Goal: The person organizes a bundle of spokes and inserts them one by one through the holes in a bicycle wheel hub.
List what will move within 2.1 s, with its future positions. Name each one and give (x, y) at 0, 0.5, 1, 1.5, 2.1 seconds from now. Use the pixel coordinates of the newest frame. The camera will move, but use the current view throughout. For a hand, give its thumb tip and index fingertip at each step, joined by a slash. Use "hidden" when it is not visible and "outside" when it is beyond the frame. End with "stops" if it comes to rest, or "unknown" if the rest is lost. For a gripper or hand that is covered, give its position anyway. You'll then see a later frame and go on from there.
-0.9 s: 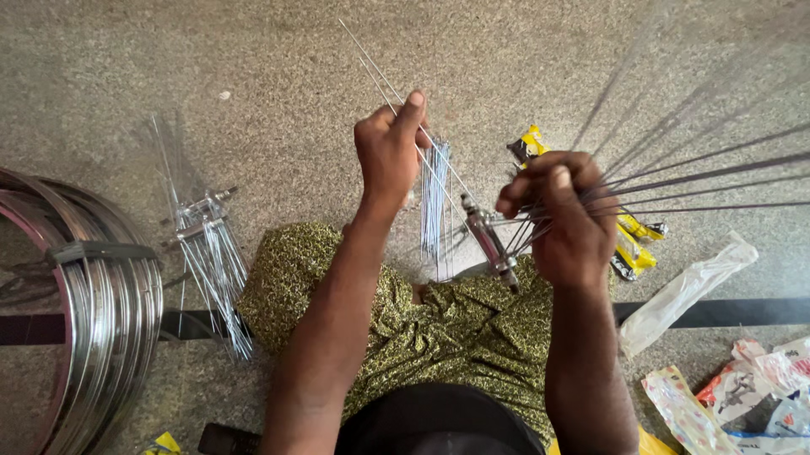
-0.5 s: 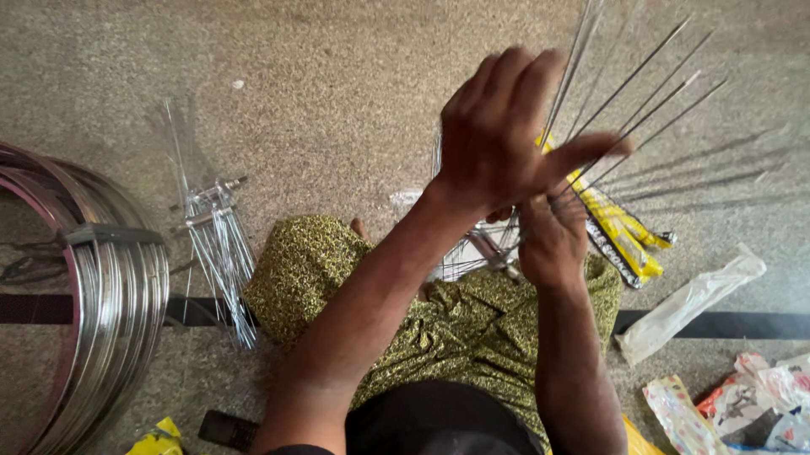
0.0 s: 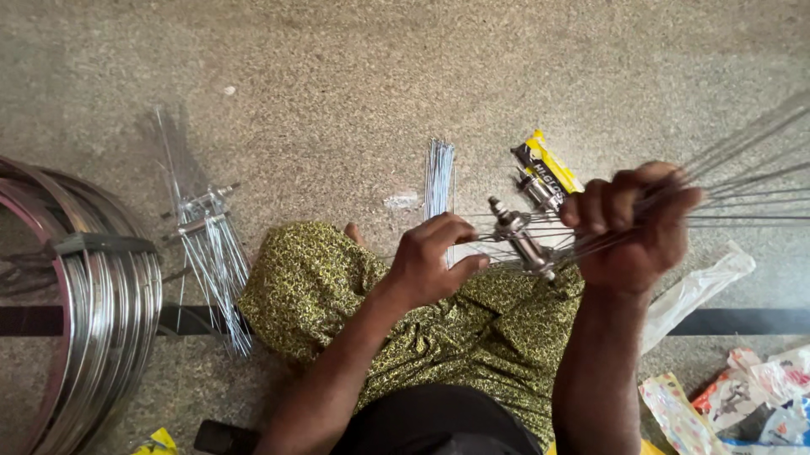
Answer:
metal wheel hub threaded with spokes: (521, 239) (547, 229) (530, 241) (473, 231) (347, 141)
left hand: (485, 263)/(473, 245) (479, 240)/(470, 250) (562, 165)/(566, 175) (505, 166)/(494, 127) outside
right hand: (706, 200)/(637, 194) (735, 206)/(660, 194) (642, 134)/(594, 115) (418, 152)/(455, 93) (421, 223)/(322, 213)

